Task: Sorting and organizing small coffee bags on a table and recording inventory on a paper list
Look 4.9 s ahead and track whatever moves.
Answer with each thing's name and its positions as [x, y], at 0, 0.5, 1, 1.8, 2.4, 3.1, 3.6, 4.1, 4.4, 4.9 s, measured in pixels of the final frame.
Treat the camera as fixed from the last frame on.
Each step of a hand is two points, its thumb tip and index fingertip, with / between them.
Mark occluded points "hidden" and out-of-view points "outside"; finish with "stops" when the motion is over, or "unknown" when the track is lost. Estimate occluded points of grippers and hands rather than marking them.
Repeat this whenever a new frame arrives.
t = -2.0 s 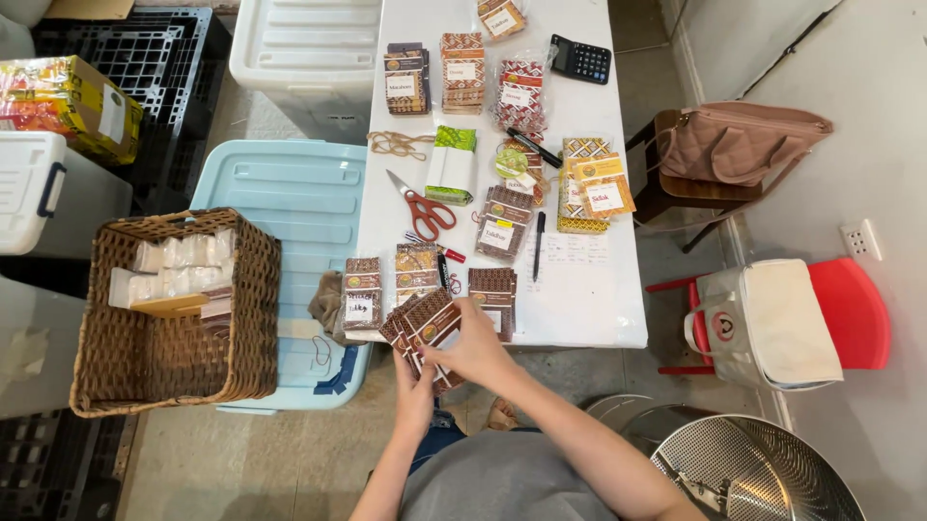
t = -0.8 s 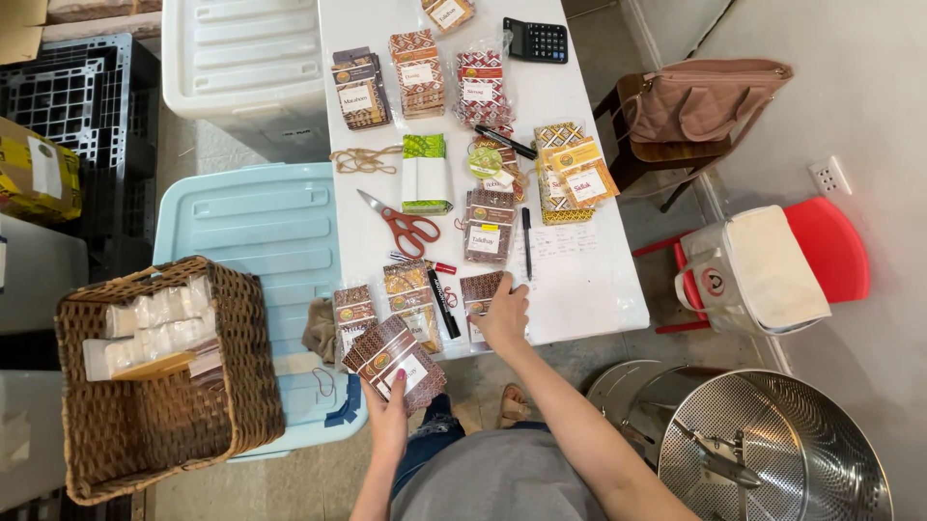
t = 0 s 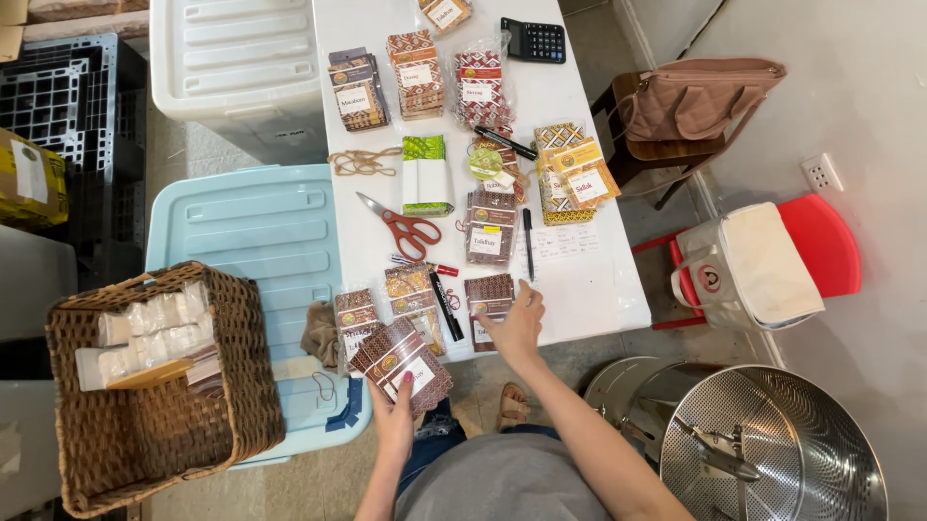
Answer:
stack of brown patterned coffee bags: [401, 366] [408, 353] [405, 330] [404, 326] [407, 326] [406, 320] [408, 311] stops
small stack of brown patterned coffee bags: [488, 307] [488, 307] [489, 311] [488, 306] [481, 303] [487, 294] [499, 296] [485, 297] [478, 302] [463, 311]
left hand: [405, 376]/[370, 361] [412, 362]/[373, 359] [406, 338]/[370, 330] [405, 332]/[367, 320] [409, 332]/[370, 318] [402, 327]/[367, 315] [406, 319]/[371, 306] [407, 319]/[371, 304] [408, 317]/[372, 303] [413, 324]/[384, 300]
right hand: [475, 314]/[521, 282] [481, 341]/[522, 306] [481, 346]/[518, 312] [483, 332]/[511, 322] [469, 313]/[514, 314] [498, 319]/[500, 304] [497, 298]/[495, 282] [489, 300]/[486, 286] [485, 305]/[485, 291] [463, 310]/[466, 289]

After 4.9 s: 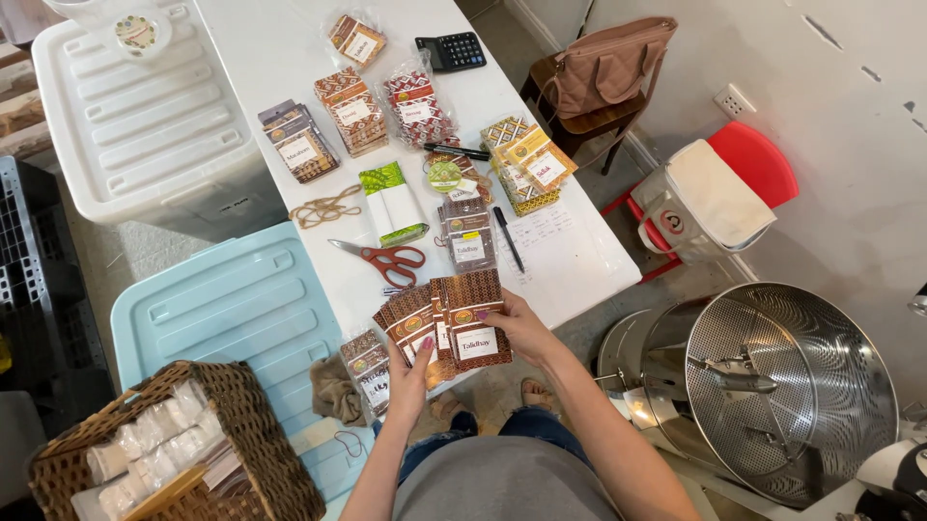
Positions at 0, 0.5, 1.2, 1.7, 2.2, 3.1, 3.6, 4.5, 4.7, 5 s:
stack of brown patterned coffee bags: [416, 333] [420, 334] [427, 336] [431, 333] [466, 355] [498, 411] [491, 439] [495, 515] outside outside
small stack of brown patterned coffee bags: [472, 320] [471, 329] [474, 330] [469, 329] [472, 354] [498, 411] [491, 439] [495, 515] outside outside
left hand: [426, 349]/[388, 336] [438, 346]/[398, 336] [449, 346]/[402, 335] [422, 348]/[406, 336] [464, 360]/[448, 338] [527, 429]/[508, 395] [518, 433]/[488, 409] [505, 489]/[469, 457] [509, 495]/[475, 468] [511, 494]/[475, 466]
right hand: [472, 318]/[468, 298] [466, 331]/[461, 307] [475, 327]/[468, 297] [475, 320]/[471, 291] [475, 337]/[479, 268] [520, 373]/[498, 317] [475, 400]/[462, 402] outside outside outside

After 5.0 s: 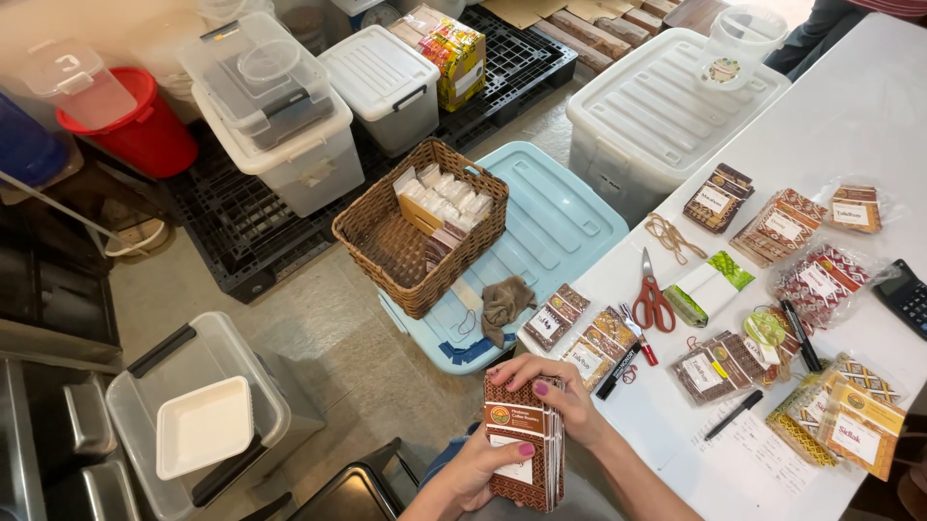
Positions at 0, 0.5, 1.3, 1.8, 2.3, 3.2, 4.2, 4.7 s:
stack of brown patterned coffee bags: [521, 441] [573, 456] [633, 508] outside [658, 453] [655, 419] [652, 413] [649, 411]
small stack of brown patterned coffee bags: [521, 441] [573, 456] [633, 508] outside [658, 453] [655, 419] [659, 408] [657, 404]
left hand: [533, 447]/[533, 415] [569, 466]/[582, 437] [620, 512]/[633, 507] outside/[620, 519] [657, 478]/[660, 443] [647, 439]/[655, 409] [641, 440]/[651, 409] [635, 435]/[646, 416]
right hand: [534, 384]/[507, 391] [596, 438]/[569, 384] outside/[653, 440] outside/[661, 452] [659, 477]/[676, 449] [676, 416]/[690, 407] [666, 410]/[698, 413] [680, 416]/[690, 406]

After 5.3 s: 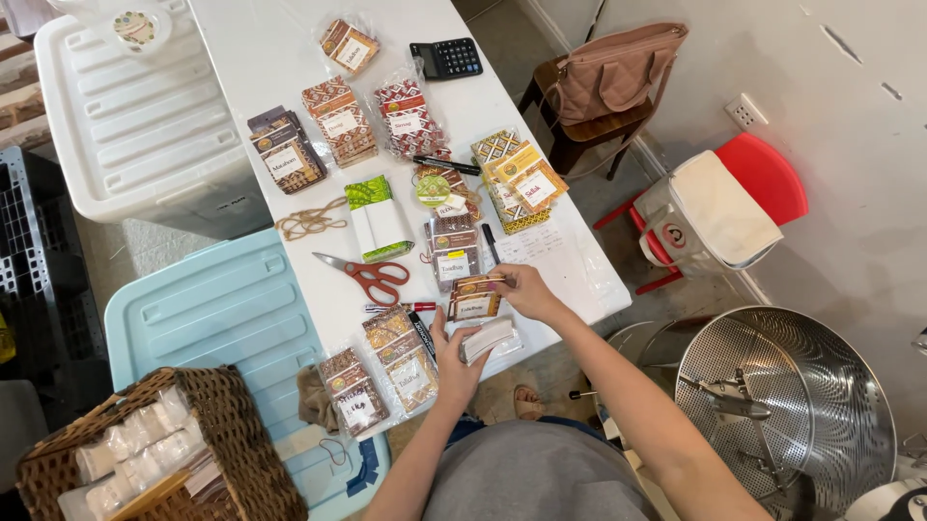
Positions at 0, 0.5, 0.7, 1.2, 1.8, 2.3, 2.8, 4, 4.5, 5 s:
stack of brown patterned coffee bags: [485, 337] [486, 337] [484, 338] [482, 325] [482, 330] [478, 328] [477, 324] [483, 320] [480, 345] [534, 243]
small stack of brown patterned coffee bags: [475, 298] [482, 292] [481, 293] [517, 274] [482, 330] [478, 328] [477, 324] [483, 320] [480, 345] [534, 243]
left hand: [492, 347]/[478, 329] [492, 346]/[478, 332] [493, 343]/[478, 331] [493, 334]/[474, 321] [482, 364]/[482, 317] [478, 344]/[464, 306] [484, 325]/[479, 315] [482, 331]/[473, 318] [484, 368]/[477, 343] [443, 251]/[446, 236]
right hand: [490, 284]/[481, 280] [494, 277]/[486, 271] [494, 276]/[486, 271] [536, 266]/[526, 262] [502, 331]/[499, 326] [475, 347]/[488, 295] [482, 307]/[478, 305] [479, 332]/[483, 310] [484, 336]/[477, 321] [548, 232]/[551, 219]

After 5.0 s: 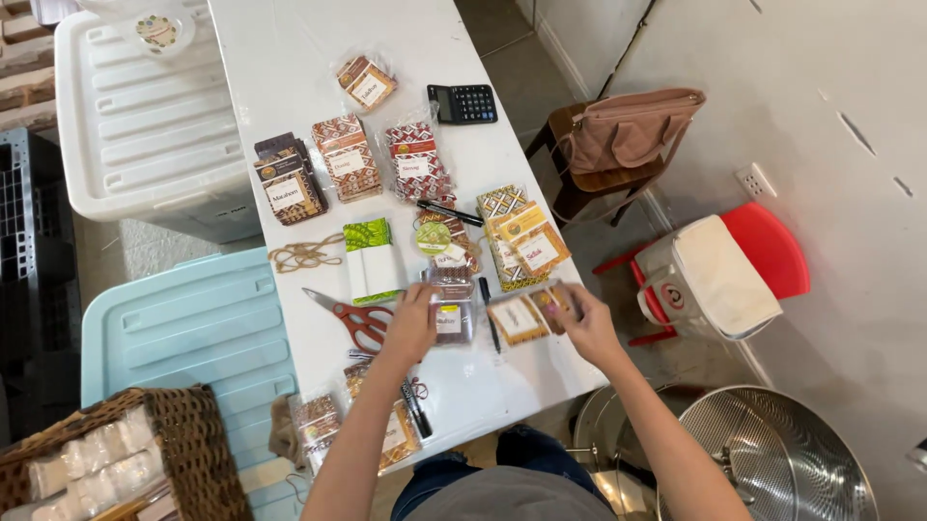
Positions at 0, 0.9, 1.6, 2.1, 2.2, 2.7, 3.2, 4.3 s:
stack of brown patterned coffee bags: [530, 314] [454, 253] [455, 292] [455, 300] [456, 304] [451, 323] [453, 363] [462, 366]
small stack of brown patterned coffee bags: [530, 314] [454, 252] [455, 290] [455, 299] [455, 303] [450, 321] hidden hidden
stack of dark brown coffee bags: [450, 307] [450, 307] [450, 307] [450, 307] [450, 307] [451, 340] [451, 369] [457, 384]
left hand: [435, 307]/[441, 292] [430, 306]/[437, 304] [429, 326]/[435, 327] [429, 334]/[439, 331] [432, 335]/[439, 332] [431, 340]/[438, 335] [467, 376]/[417, 345] [466, 401]/[440, 349]
right hand: [546, 305]/[550, 291] [464, 235]/[466, 227] [454, 269]/[448, 263] [454, 276]/[448, 269] [451, 279]/[445, 272] [445, 305]/[432, 298] [467, 374]/[451, 361] [463, 379]/[452, 373]

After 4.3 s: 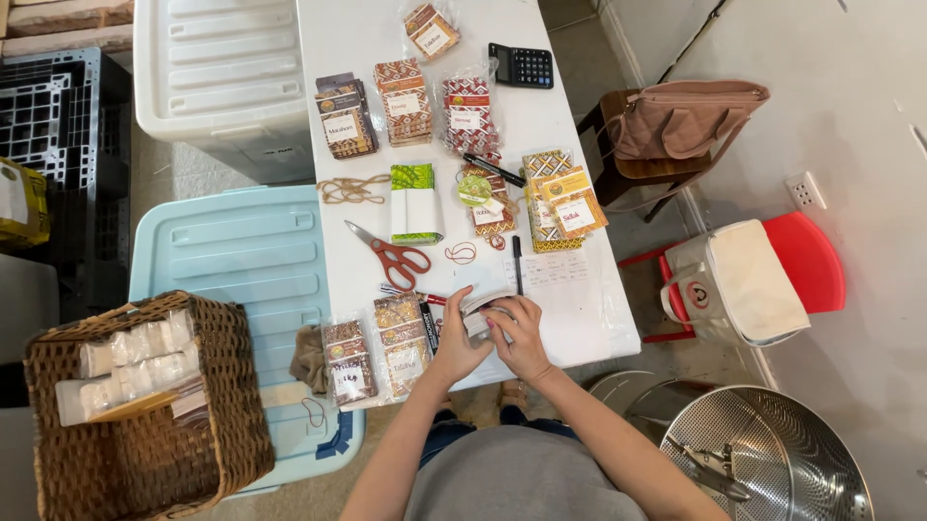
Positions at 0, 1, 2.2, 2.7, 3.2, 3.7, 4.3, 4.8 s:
stack of brown patterned coffee bags: [488, 311] [490, 296] [479, 265] stops
stack of dark brown coffee bags: [488, 314] [483, 280] [484, 355] stops
yellow-orange patterned coffee bags: [403, 342] [403, 342] [403, 342] [403, 342] [405, 359] [403, 359] [397, 322] [451, 221]
left hand: [488, 343]/[471, 289] [481, 286]/[466, 274] [385, 317]/[386, 305] [392, 321]/[386, 316] [379, 331]/[375, 330] [380, 336]/[382, 331] [384, 344]/[393, 336] [381, 323]/[379, 284]
right hand: [489, 320]/[480, 313] [499, 269]/[484, 262] [496, 323]/[491, 315] [475, 310]/[470, 304] [393, 320]/[390, 311] [383, 315]/[377, 318] [382, 293]/[372, 290] [458, 224]/[466, 201]

